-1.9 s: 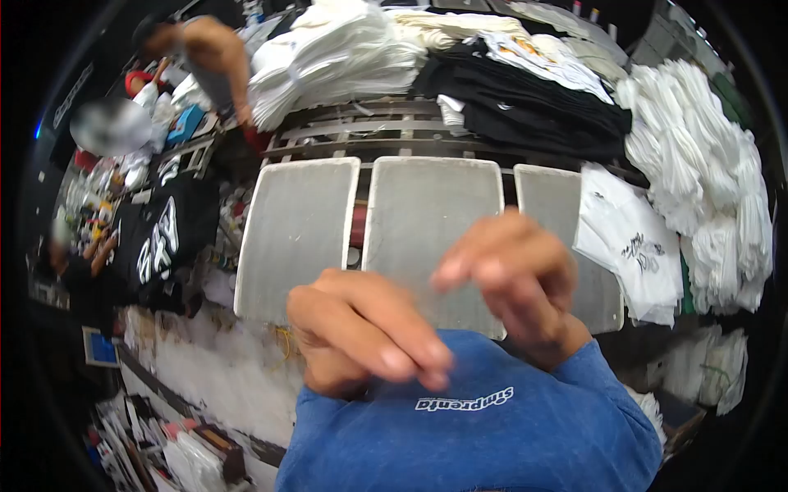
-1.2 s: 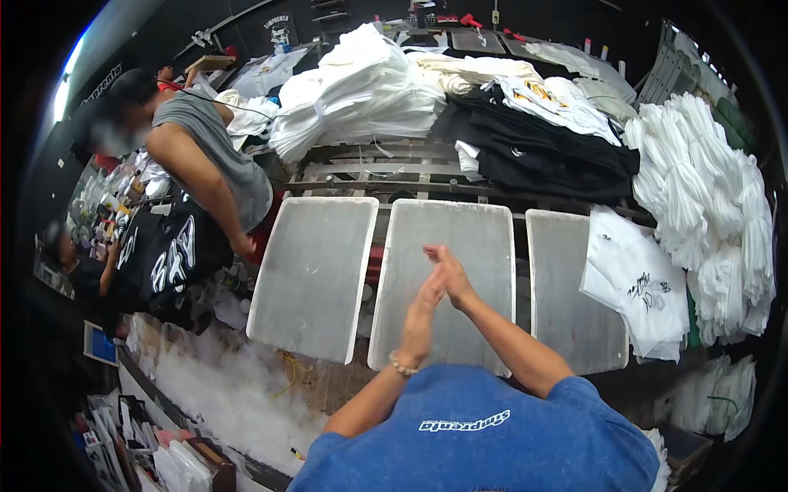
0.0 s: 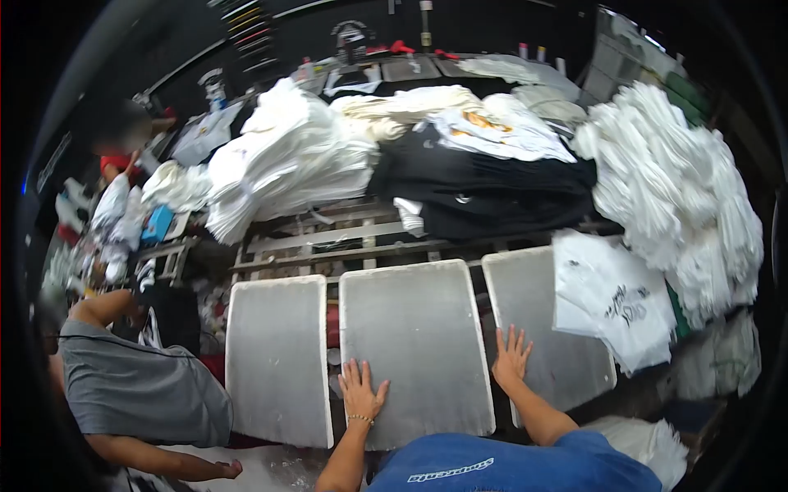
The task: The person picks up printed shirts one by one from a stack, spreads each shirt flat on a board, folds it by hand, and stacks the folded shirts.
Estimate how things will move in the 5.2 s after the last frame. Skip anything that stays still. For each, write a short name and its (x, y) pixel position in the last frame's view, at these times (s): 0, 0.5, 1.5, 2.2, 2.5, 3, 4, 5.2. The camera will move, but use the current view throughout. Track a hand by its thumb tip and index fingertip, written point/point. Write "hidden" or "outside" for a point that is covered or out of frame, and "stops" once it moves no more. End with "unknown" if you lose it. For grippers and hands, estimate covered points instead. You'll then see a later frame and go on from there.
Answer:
white shirt with black and yellow print: (495, 132) (495, 132) (495, 132) (494, 133) (493, 136) (507, 185) (413, 468) (661, 355)
left hand: (385, 381)/(361, 361) (382, 379)/(362, 361) (382, 380)/(364, 361) (387, 342)/(370, 325) (387, 343)/(370, 326) (387, 342)/(369, 326) (342, 439)/(331, 429) (554, 375)/(571, 347)
right hand: (498, 354)/(501, 328) (499, 346)/(500, 329) (501, 354)/(502, 328) (469, 143)/(477, 133) (470, 123)/(473, 118) (470, 244)/(471, 237) (443, 407)/(436, 397) (626, 360)/(629, 375)

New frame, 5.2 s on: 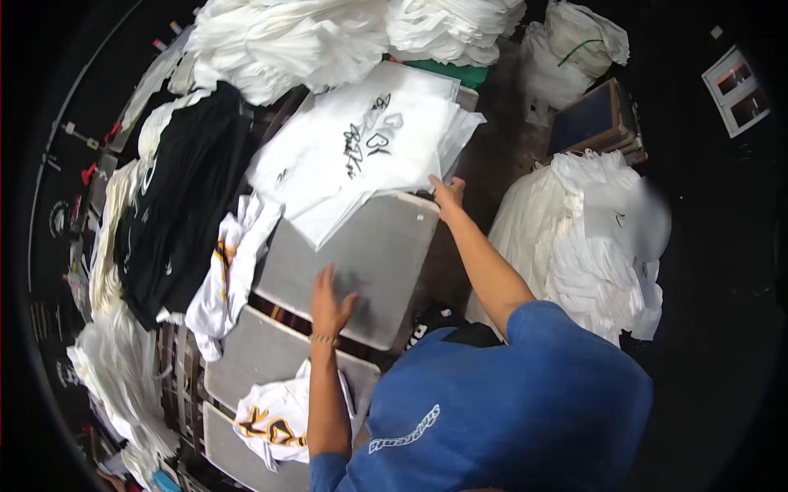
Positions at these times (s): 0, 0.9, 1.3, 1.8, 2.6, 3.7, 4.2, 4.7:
white shirt with black and yellow print: (277, 418) (277, 418) (277, 418) (277, 418) (277, 418) (277, 418) (273, 445) (267, 465)
bunch of translucent plastic bags with black logo: (363, 148) (354, 135) (351, 138) (316, 118) (426, 108) (383, 131) stops
left hand: (352, 293)/(330, 261) (335, 157)/(340, 148) (302, 112)/(309, 101) (291, 53)/(297, 40) (410, 113)/(414, 111) (341, 328)/(346, 343) (291, 428)/(293, 428) (244, 426)/(235, 424)
right hand: (430, 173)/(456, 175) (435, 138)/(429, 142) (440, 146)/(436, 146) (435, 148)/(438, 145) (500, 92)/(472, 99) (398, 109)/(400, 107) (284, 367)/(293, 354) (241, 434)/(234, 427)

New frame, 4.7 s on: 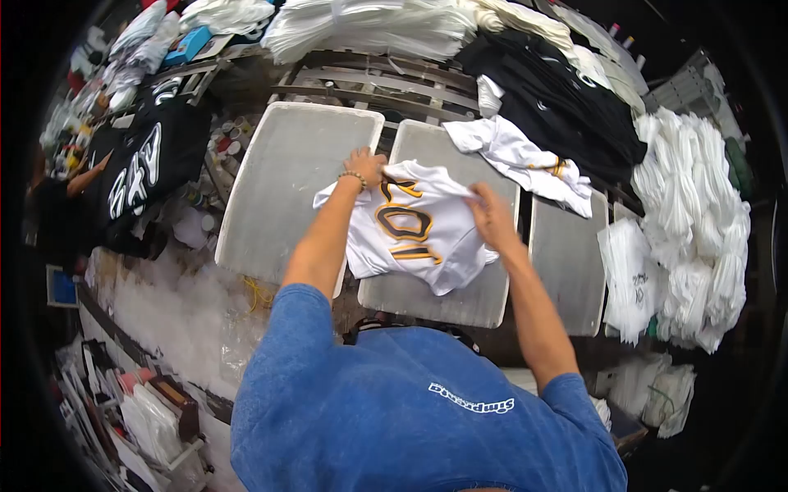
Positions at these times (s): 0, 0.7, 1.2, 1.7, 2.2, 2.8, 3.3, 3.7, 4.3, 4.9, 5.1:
white shirt with black and yellow print: (409, 225) (367, 38) (394, 317) (348, 229) (380, 230) (380, 245) (379, 235) (366, 230) stops
left hand: (381, 173)/(378, 159) (127, 33)/(136, 16) (76, 235)/(78, 222) (354, 51)/(359, 44) (277, 259)/(266, 254) (267, 282)/(257, 279) (272, 285)/(262, 282) (282, 187)/(276, 179) (297, 157)/(291, 150) (327, 182)/(320, 160) (304, 182)/(293, 164)
right hand: (466, 198)/(470, 188) outside (497, 157)/(503, 147) (461, 256)/(458, 260) (446, 311)/(452, 313) (435, 326)/(445, 325) (466, 252)/(478, 251) (459, 192)/(477, 189) (452, 160)/(463, 160) (416, 182)/(434, 165) (434, 192)/(447, 175)

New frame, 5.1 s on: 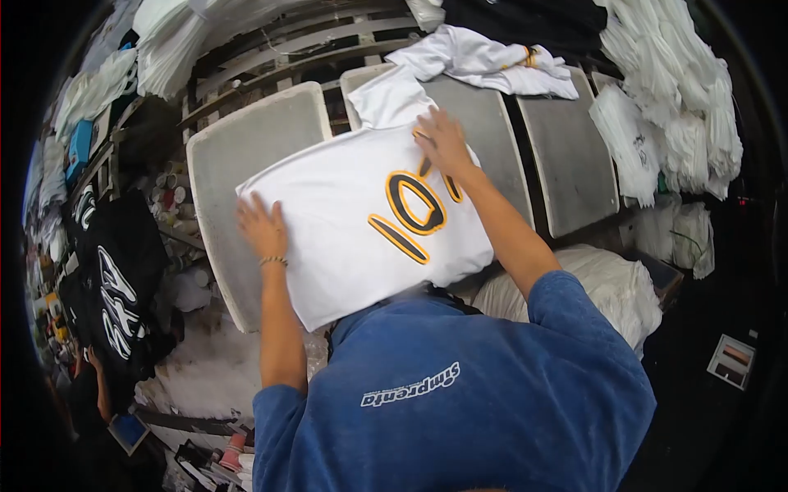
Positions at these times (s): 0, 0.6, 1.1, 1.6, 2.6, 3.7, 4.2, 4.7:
white shirt with black and yellow print: (366, 219) (372, 209) (369, 201) (363, 195) (371, 188) (371, 188) (374, 191) (368, 194)
left hand: (273, 203)/(249, 192) (305, 320)/(299, 321) (273, 266)/(266, 262) (275, 264)/(269, 264) (316, 242)/(284, 233) (446, 234)/(437, 199) (284, 254)/(261, 243) (281, 259)/(270, 256)
right hand: (416, 140)/(422, 116) (468, 271)/(464, 263) (483, 162)/(474, 162) (473, 193)/(479, 193) (443, 212)/(460, 181) (432, 195)/(441, 168) (478, 204)/(489, 192) (481, 198)/(483, 197)

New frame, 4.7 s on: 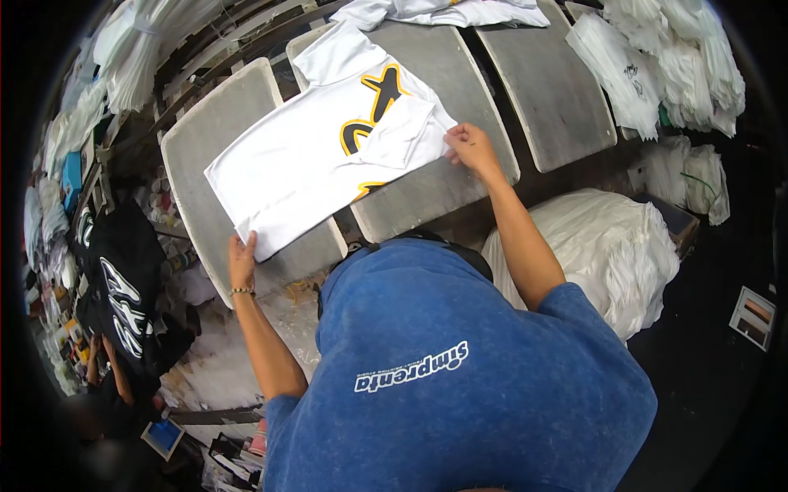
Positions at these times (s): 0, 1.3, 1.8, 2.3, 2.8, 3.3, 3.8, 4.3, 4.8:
left hand: (253, 231)/(246, 229) (385, 173)/(393, 162) (395, 188)/(392, 158) (288, 227)/(271, 205) (250, 231)/(246, 239) (273, 209)/(264, 208) (381, 178)/(381, 164) (383, 199)/(375, 165) (226, 153)/(220, 139)
right hand: (445, 134)/(449, 133) (424, 111)/(431, 107) (388, 151)/(395, 124) (408, 147)/(413, 126) (452, 142)/(453, 137) (453, 131)/(461, 123) (419, 113)/(425, 108) (387, 161)/(392, 127) (372, 59)/(381, 44)

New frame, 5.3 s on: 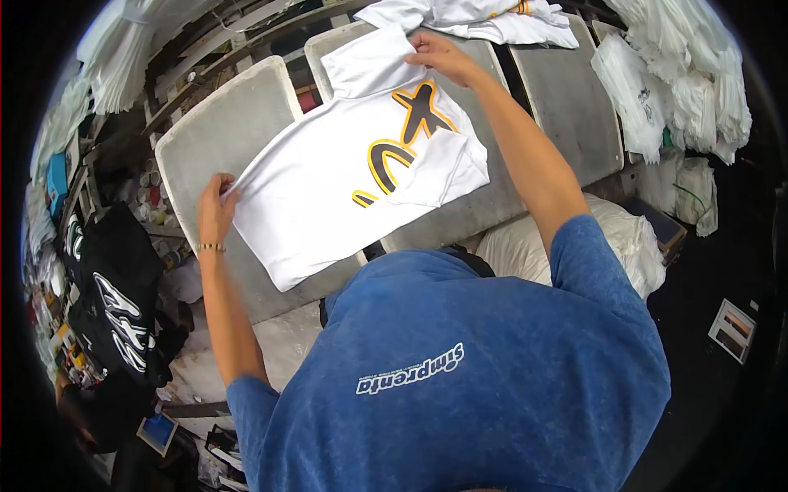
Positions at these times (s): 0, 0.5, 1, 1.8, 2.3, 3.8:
white shirt with black and yellow print: (351, 170) (369, 191) (376, 195) (379, 183) (379, 185) (366, 189)
left hand: (237, 188)/(233, 177) (279, 247)/(279, 232) (384, 135)/(365, 122) (388, 146)/(373, 133) (293, 192)/(283, 188) (267, 241)/(261, 252)
right hand: (406, 59)/(407, 50) (455, 134)/(454, 123) (439, 104)/(443, 108) (458, 134)/(462, 139) (438, 124)/(449, 113) (324, 245)/(308, 207)

